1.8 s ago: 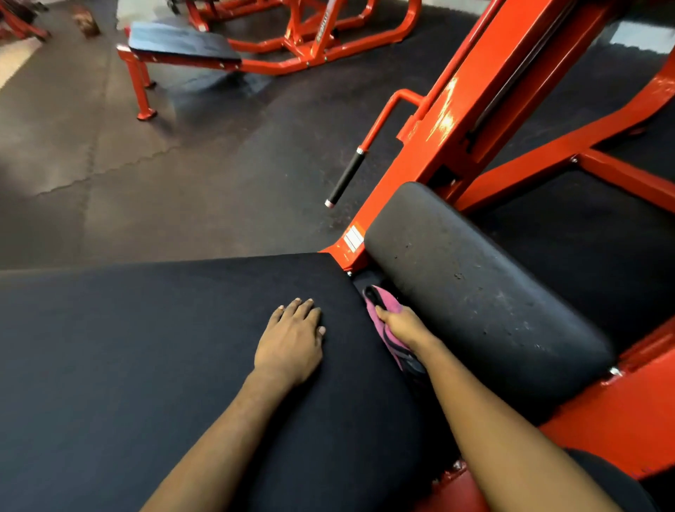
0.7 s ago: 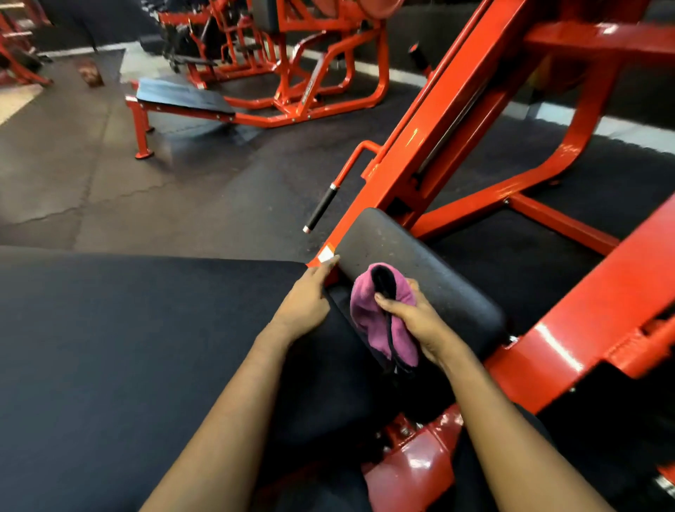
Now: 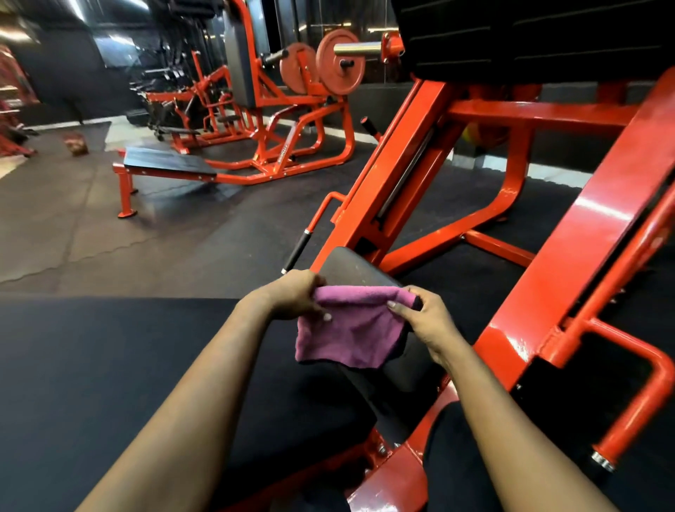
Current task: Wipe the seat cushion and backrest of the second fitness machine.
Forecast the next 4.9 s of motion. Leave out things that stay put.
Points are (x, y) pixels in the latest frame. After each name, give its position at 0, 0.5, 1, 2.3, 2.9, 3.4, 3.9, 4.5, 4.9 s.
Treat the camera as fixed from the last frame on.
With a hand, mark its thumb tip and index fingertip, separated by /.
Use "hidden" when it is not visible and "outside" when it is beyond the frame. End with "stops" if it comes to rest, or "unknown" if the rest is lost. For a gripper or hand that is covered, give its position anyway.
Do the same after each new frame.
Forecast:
pink cleaning cloth with black trim: (353, 325) (398, 332) (413, 326) (414, 333) (387, 346) (409, 335) (380, 301) (403, 331) (377, 343)
left hand: (328, 318)/(317, 299) (378, 289)/(379, 278) (457, 311)/(419, 283) (441, 341)/(433, 305) (412, 337)/(390, 312) (442, 324)/(413, 304) (402, 289)/(388, 272) (423, 322)/(410, 296) (390, 341)/(371, 329)
right hand: (386, 309)/(390, 305) (445, 333)/(453, 331) (494, 315)/(495, 302) (489, 314)/(501, 307) stops

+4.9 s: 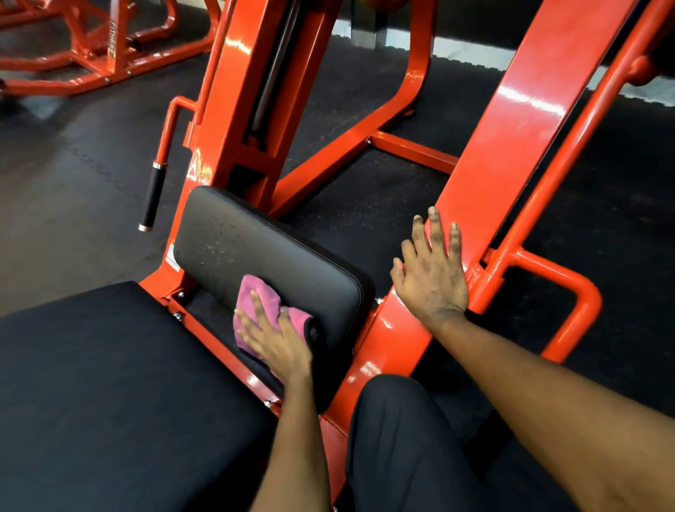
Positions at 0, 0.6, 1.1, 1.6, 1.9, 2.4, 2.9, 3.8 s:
pink cleaning cloth with black trim: (270, 320) (229, 281) (250, 304) (194, 258) (237, 286) (213, 228) (193, 219) (186, 225)
left hand: (286, 314)/(260, 302) (244, 254)/(210, 243) (272, 279)/(236, 264) (209, 239)/(180, 227) (262, 272)/(237, 248) (240, 207)/(245, 196) (206, 188)/(206, 181) (186, 196)/(182, 191)
right hand: (401, 259)/(416, 246) (307, 239)/(322, 240) (304, 235)/(322, 249) (298, 230)/(319, 254) (299, 228)/(316, 249) (302, 225)/(317, 247) (269, 217)/(291, 233) (269, 217)/(290, 237)

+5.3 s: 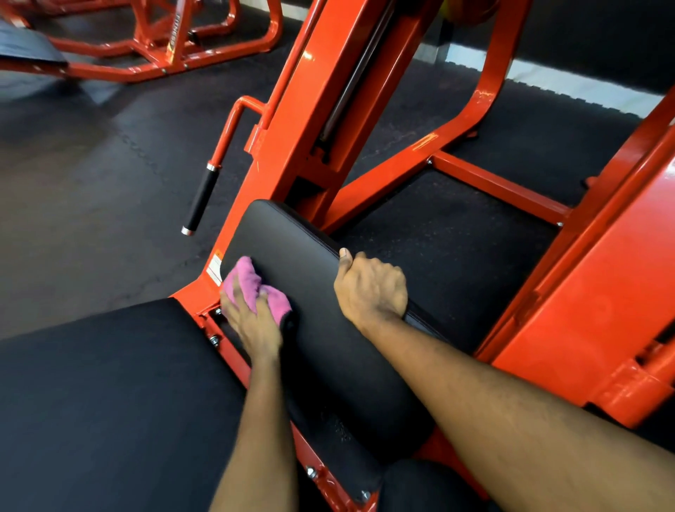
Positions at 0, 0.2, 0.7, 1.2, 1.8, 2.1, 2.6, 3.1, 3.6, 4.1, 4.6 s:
pink cleaning cloth with black trim: (254, 298) (277, 328) (278, 266) (272, 309) (283, 295) (288, 298) (283, 262) (247, 269) (326, 311) (425, 336) (416, 324)
left hand: (261, 294)/(241, 277) (286, 323)/(268, 299) (279, 242)/(263, 220) (281, 288)/(267, 269) (308, 265)/(276, 243) (326, 273)/(277, 246) (304, 223)/(278, 207) (245, 241)/(225, 235) (338, 277)/(313, 249) (471, 328)/(443, 310) (464, 327)/(440, 327)
right hand: (344, 252)/(361, 273) (344, 252)/(361, 272) (346, 249)/(358, 265) (346, 250)/(358, 265) (350, 248)/(357, 264) (349, 248)/(358, 264) (351, 245)/(350, 255) (348, 247)/(354, 264) (422, 261)/(411, 271) (524, 306)/(534, 288) (531, 310)/(542, 291)

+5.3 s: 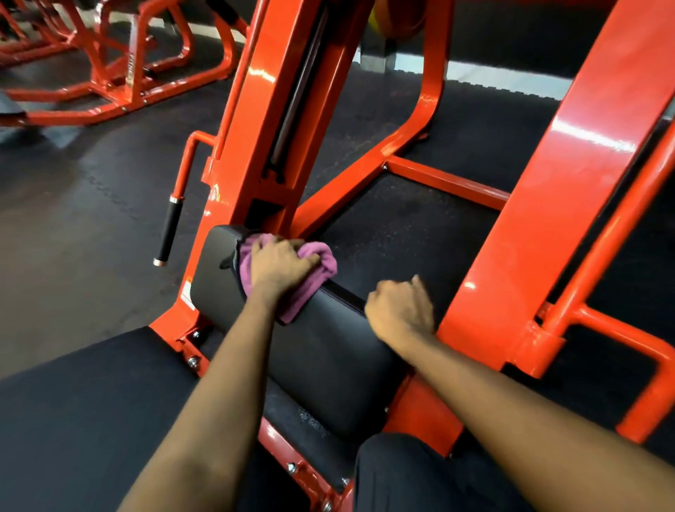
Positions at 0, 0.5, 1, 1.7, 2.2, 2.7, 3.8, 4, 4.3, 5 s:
pink cleaning cloth with black trim: (286, 271) (238, 241) (252, 253) (200, 295) (263, 355) (257, 345) (349, 448) (371, 378) (362, 384) (362, 385)
left hand: (311, 256)/(303, 258) (256, 222)/(252, 225) (265, 233)/(258, 239) (186, 274)/(190, 277) (234, 334)/(243, 342) (232, 337)/(235, 345) (348, 414)/(319, 408) (409, 391)/(381, 343) (383, 413)/(390, 354) (381, 412)/(397, 360)
right hand: (377, 286)/(382, 290) (329, 265)/(334, 280) (304, 255)/(314, 272) (306, 256)/(310, 286) (302, 255)/(311, 279) (303, 255)/(314, 276) (452, 327)/(445, 284) (463, 315)/(458, 267) (459, 320)/(453, 274) (455, 321)/(448, 277)

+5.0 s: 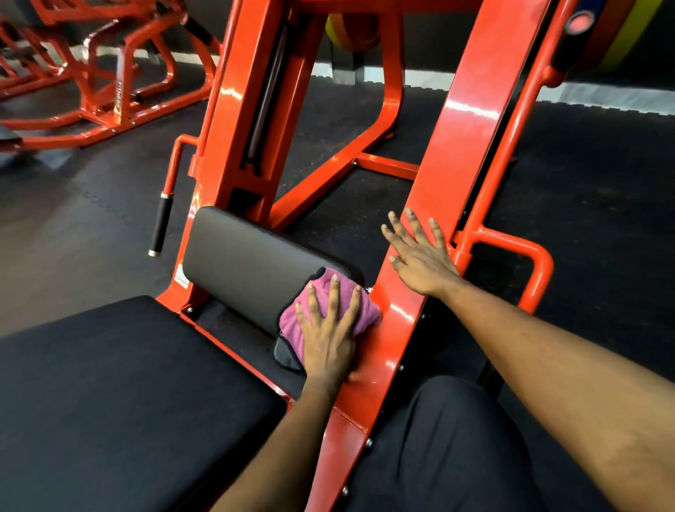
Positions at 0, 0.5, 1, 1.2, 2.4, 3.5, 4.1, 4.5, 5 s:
pink cleaning cloth with black trim: (326, 315) (306, 318) (235, 294) (182, 273) hidden hidden hidden hidden outside
left hand: (343, 337)/(352, 291) (306, 309)/(299, 264) (194, 263)/(204, 230) (103, 271)/(113, 231) unknown
right hand: (394, 255)/(386, 221) (361, 267)/(343, 258) (239, 239)/(239, 232) (162, 228)/(167, 205) unknown

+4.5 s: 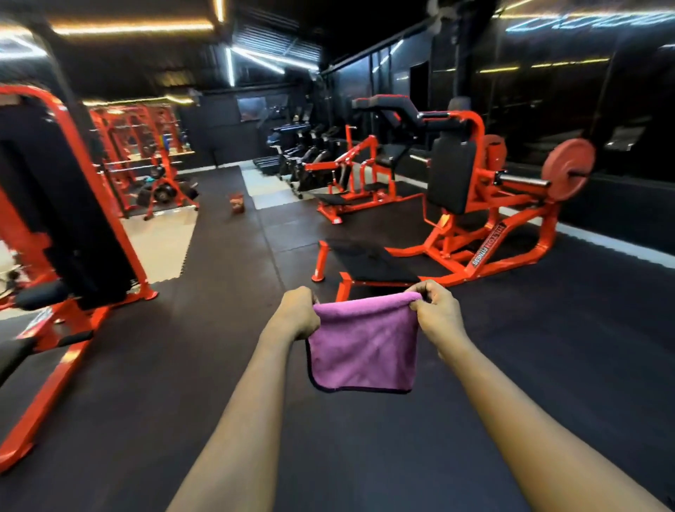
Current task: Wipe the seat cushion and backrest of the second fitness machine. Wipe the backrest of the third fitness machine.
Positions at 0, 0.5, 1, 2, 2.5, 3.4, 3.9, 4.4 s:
pink cleaning cloth with black trim: (364, 344) (373, 225) (384, 183) (433, 162) (439, 186) (405, 181) (431, 150) (445, 134)
left hand: (304, 316)/(317, 314) (350, 206)/(350, 202) (368, 171)/(370, 165) (425, 149)/(425, 150) (433, 174)/(433, 174) (408, 168)/(406, 167) (419, 145)/(420, 145) (435, 141)/(437, 143)
right hand: (416, 307)/(406, 298) (407, 211)/(403, 207) (408, 172)/(407, 172) (451, 155)/(450, 152) (453, 183)/(452, 180) (400, 179)/(406, 176) (430, 149)/(428, 141) (441, 135)/(442, 129)

